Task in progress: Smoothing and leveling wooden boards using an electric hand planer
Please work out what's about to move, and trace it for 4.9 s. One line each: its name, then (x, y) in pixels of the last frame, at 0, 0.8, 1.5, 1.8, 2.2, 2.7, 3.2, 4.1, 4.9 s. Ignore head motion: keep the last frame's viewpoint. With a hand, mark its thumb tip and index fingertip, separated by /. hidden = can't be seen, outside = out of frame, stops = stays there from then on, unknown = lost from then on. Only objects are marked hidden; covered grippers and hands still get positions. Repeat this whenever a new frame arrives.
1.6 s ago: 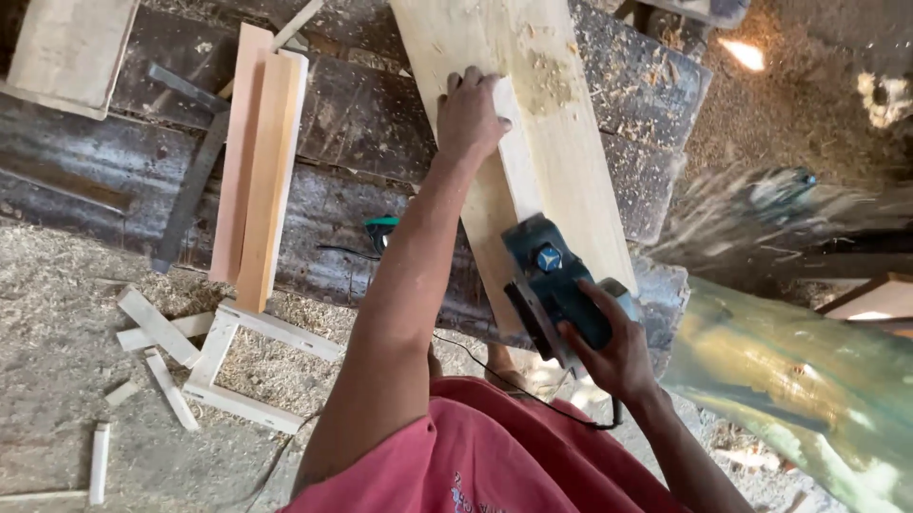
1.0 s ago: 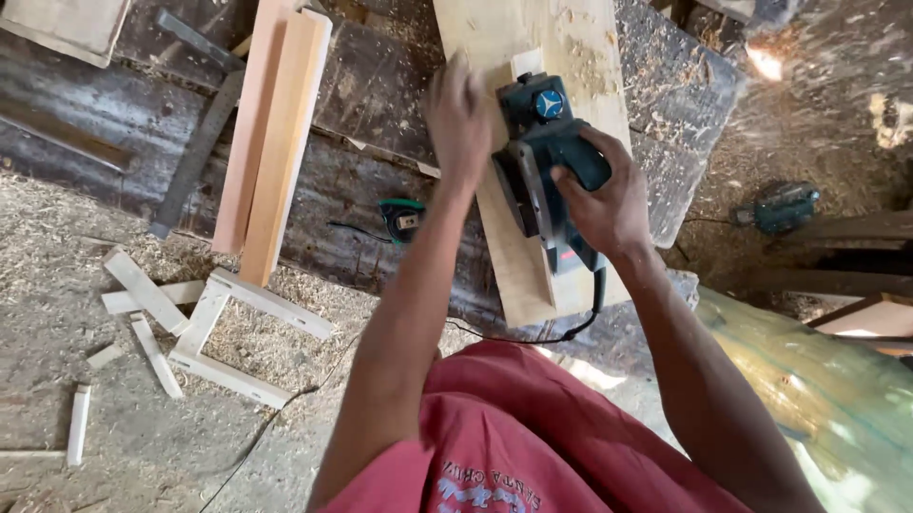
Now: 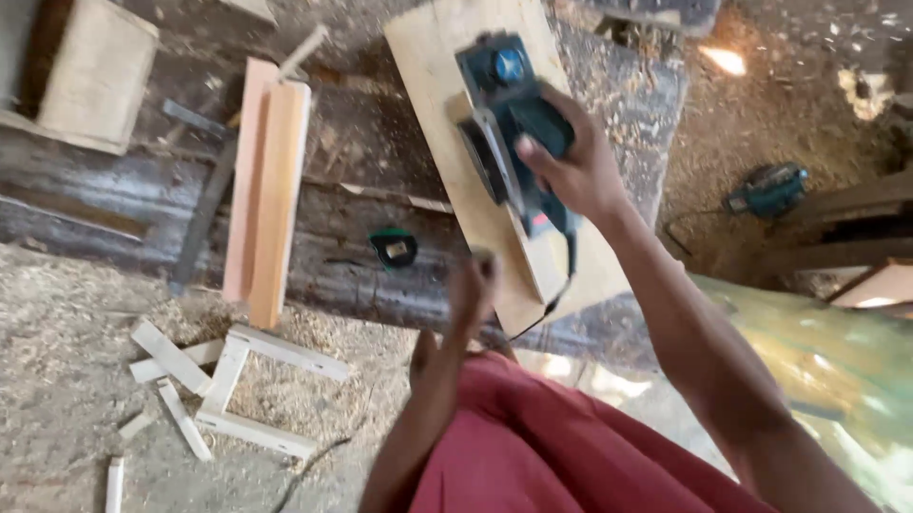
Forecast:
teal electric hand planer: (516, 135) (556, 269) (505, 177) (504, 183) (477, 112) (535, 146) (634, 342) (515, 232) (560, 308)
narrow pale wood strip: (502, 202) (513, 176) (498, 164) (505, 179) (509, 194) (506, 193) (507, 201) (488, 173) (484, 180)
left hand: (505, 257)/(507, 264) (501, 136)/(471, 75) (458, 201)/(455, 195) (538, 293)/(536, 307) (539, 288)/(537, 295) (525, 239)/(503, 238) (531, 239)/(525, 263) (473, 85)/(458, 69) (463, 82)/(454, 85)
right hand: (523, 152)/(542, 98) (558, 298)/(574, 257) (502, 175)/(526, 137) (497, 173)/(521, 136) (466, 85)/(493, 51) (551, 126)/(563, 89) (646, 356)/(658, 310) (521, 248)/(542, 206) (574, 352)/(582, 303)

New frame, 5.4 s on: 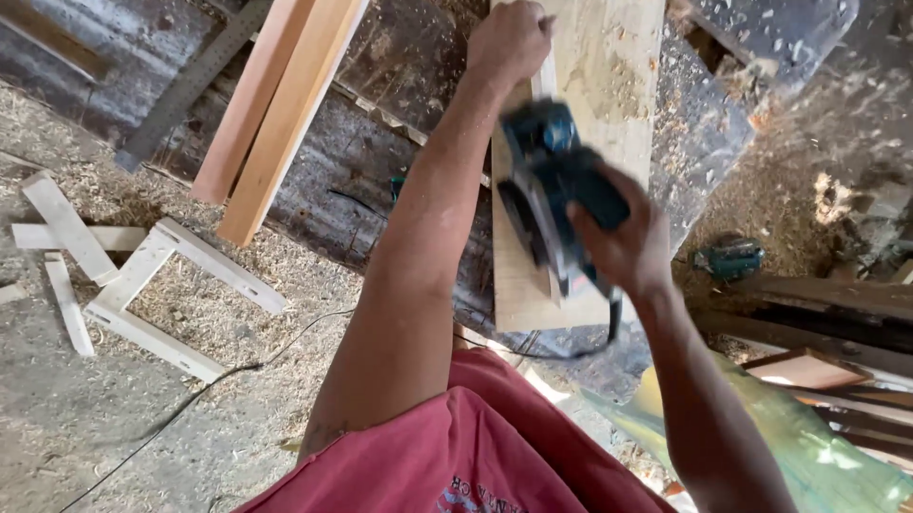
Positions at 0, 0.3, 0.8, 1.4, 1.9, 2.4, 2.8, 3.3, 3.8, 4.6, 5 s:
teal electric hand planer: (559, 192) (566, 152) (572, 50) (613, 357) (592, 298) (576, 170) (570, 129) (670, 196) (620, 380) (588, 267) (574, 204)
narrow pale wood strip: (551, 157) (563, 170) (562, 172) (574, 180) (564, 176) (569, 179) (558, 183) (565, 199) (580, 213) (557, 173) (558, 185)
left hand: (555, 26)/(546, 24) (462, 129)/(459, 126) (572, 297)/(559, 284) (562, 89)/(551, 43) (568, 85)/(554, 28) (486, 107)/(489, 93) (569, 291)/(553, 282) (579, 291)/(556, 268) (549, 117)/(534, 69) (543, 101)/(528, 61) (549, 47)/(520, 78)
right hand: (579, 211)/(600, 164) (578, 154)/(597, 111) (577, 14)/outside (622, 394)/(642, 348) (599, 323)/(621, 279) (586, 162)/(612, 122) (575, 106)/(608, 73) (710, 191)/(738, 143) (628, 420)/(649, 377) (594, 300)/(616, 253) (575, 218)/(602, 172)

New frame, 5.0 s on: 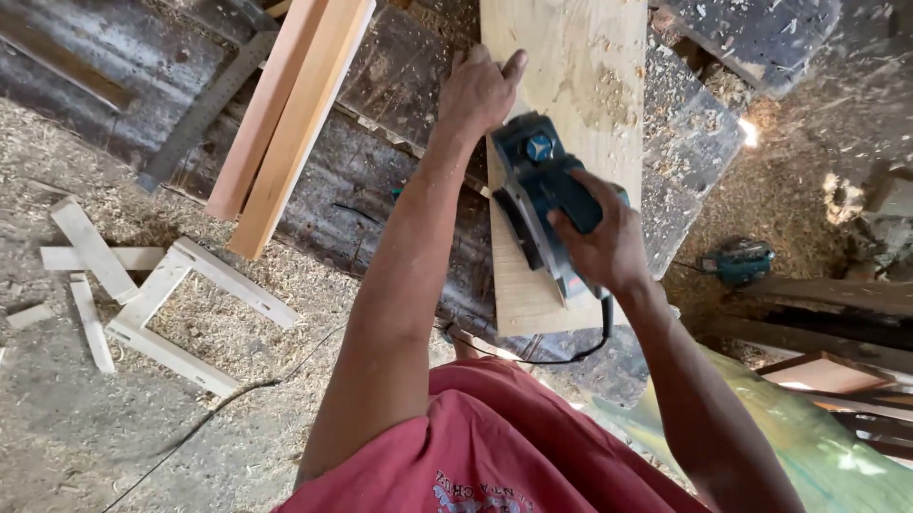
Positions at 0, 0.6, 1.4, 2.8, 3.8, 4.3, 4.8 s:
teal electric hand planer: (553, 202) (542, 184) (605, 126) (584, 329) (583, 371) (546, 250) (543, 234)
narrow pale wood strip: (539, 185) (536, 186) (545, 201) (543, 210) (537, 213) (535, 214) (540, 230)
left hand: (525, 56)/(502, 87) (571, 289)/(547, 294) (566, 263)/(534, 254) (537, 123)/(525, 91) (536, 122)/(520, 101) (535, 100)/(520, 106) (548, 319)/(533, 325)
right hand: (555, 216)/(579, 170) (546, 184)/(569, 145) (631, 130)/(655, 79) (592, 366)/(613, 322) (590, 420)/(609, 372) (562, 265)/(581, 220) (557, 238)/(575, 199)

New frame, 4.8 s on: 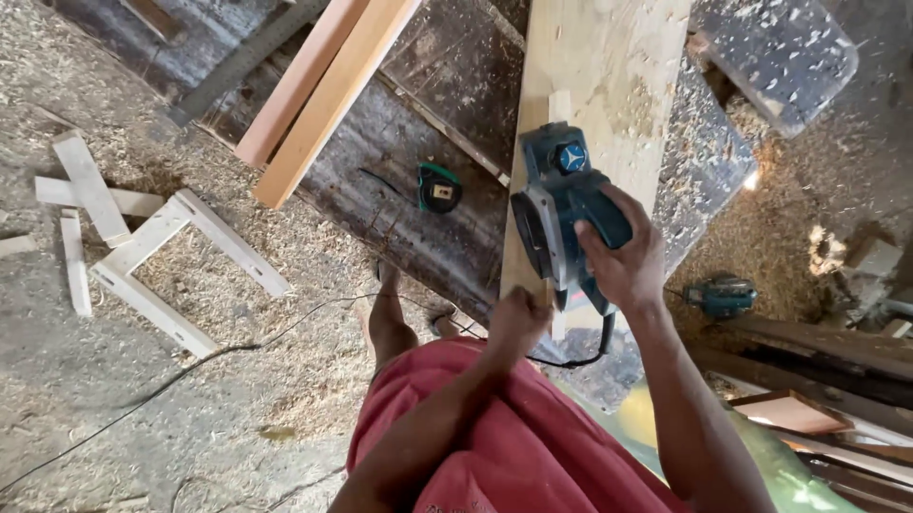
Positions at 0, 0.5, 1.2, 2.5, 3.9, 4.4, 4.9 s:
teal electric hand planer: (566, 214) (573, 95) (679, 380) (568, 234) (570, 109) (667, 154) (766, 166)
narrow pale wood strip: (558, 217) (558, 213) (565, 224) (561, 201) (567, 197) (563, 184) (455, 194)
left hand: (549, 307)/(532, 311) (561, 327)/(543, 322) (566, 261)/(553, 263) (590, 75)/(567, 52) (559, 278)/(541, 299) (581, 269)/(546, 255) (437, 299)/(432, 282)
right hand: (581, 219)/(602, 185) (588, 69)/(616, 40) (693, 390)/(717, 357) (581, 242)/(610, 211) (577, 80)/(608, 55) (730, 106)/(741, 89) (794, 132)/(813, 130)

